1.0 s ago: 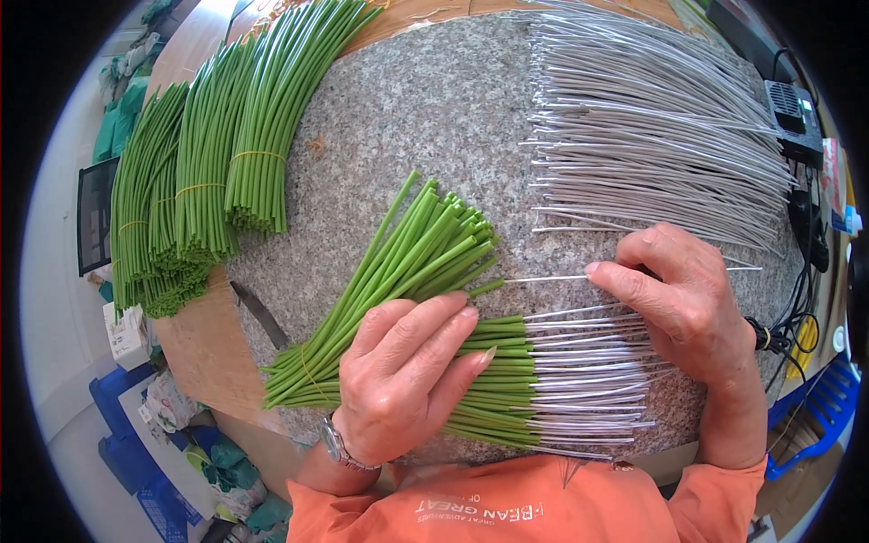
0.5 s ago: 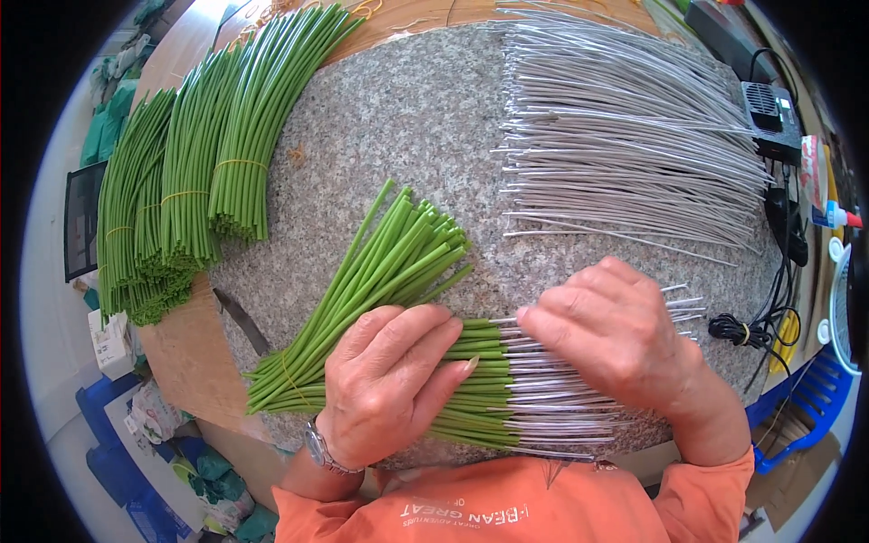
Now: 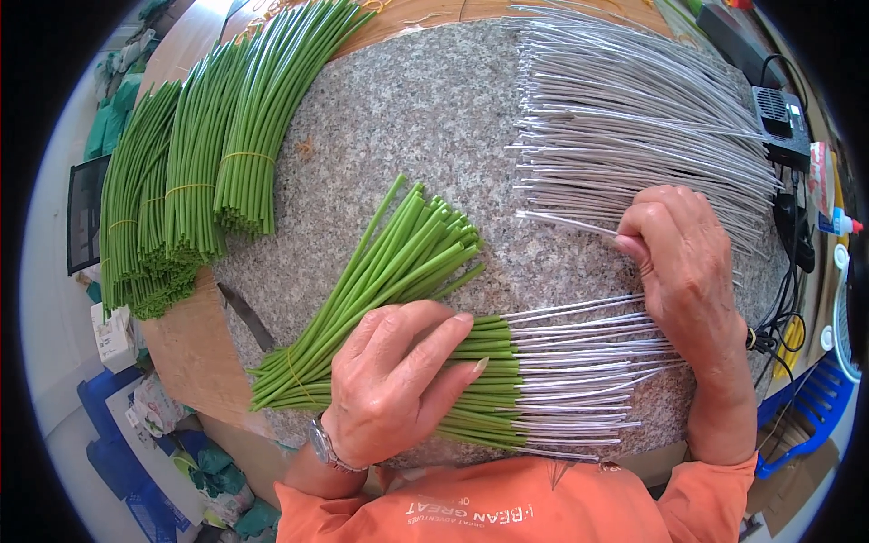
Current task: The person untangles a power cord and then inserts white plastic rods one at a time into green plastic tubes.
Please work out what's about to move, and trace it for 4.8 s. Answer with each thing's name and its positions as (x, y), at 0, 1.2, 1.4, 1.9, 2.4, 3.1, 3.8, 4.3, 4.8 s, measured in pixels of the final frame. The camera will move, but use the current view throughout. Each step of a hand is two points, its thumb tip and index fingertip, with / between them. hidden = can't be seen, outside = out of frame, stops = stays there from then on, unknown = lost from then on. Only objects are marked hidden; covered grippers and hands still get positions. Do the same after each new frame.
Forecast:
small bunch of white plastic rods: (618, 236) (600, 280) (600, 281) (600, 293) (577, 307) (599, 281) (599, 278) (591, 304) (574, 346)
green plastic tube: (448, 288) (464, 291) (466, 289) (468, 296) (476, 321) (473, 312) (473, 312) hidden hidden
green plastic tube: hidden hidden hidden hidden hidden (451, 270) (462, 281) (473, 304) (471, 312)
left hand: (468, 368)/(466, 324) (474, 372)/(457, 317) (476, 373)/(457, 316) (475, 376)/(457, 316) (476, 382)/(464, 327) (476, 372)/(451, 308) (478, 377)/(453, 312) (477, 380)/(459, 318) (481, 388)/(467, 321)
right hand: (621, 236)/(637, 233) (609, 299)/(602, 278) (609, 302)/(601, 280) (614, 309)/(605, 290) (589, 324)/(581, 304) (609, 310)/(603, 282) (605, 295)/(598, 275) (597, 324)/(590, 304) (587, 357)/(581, 334)

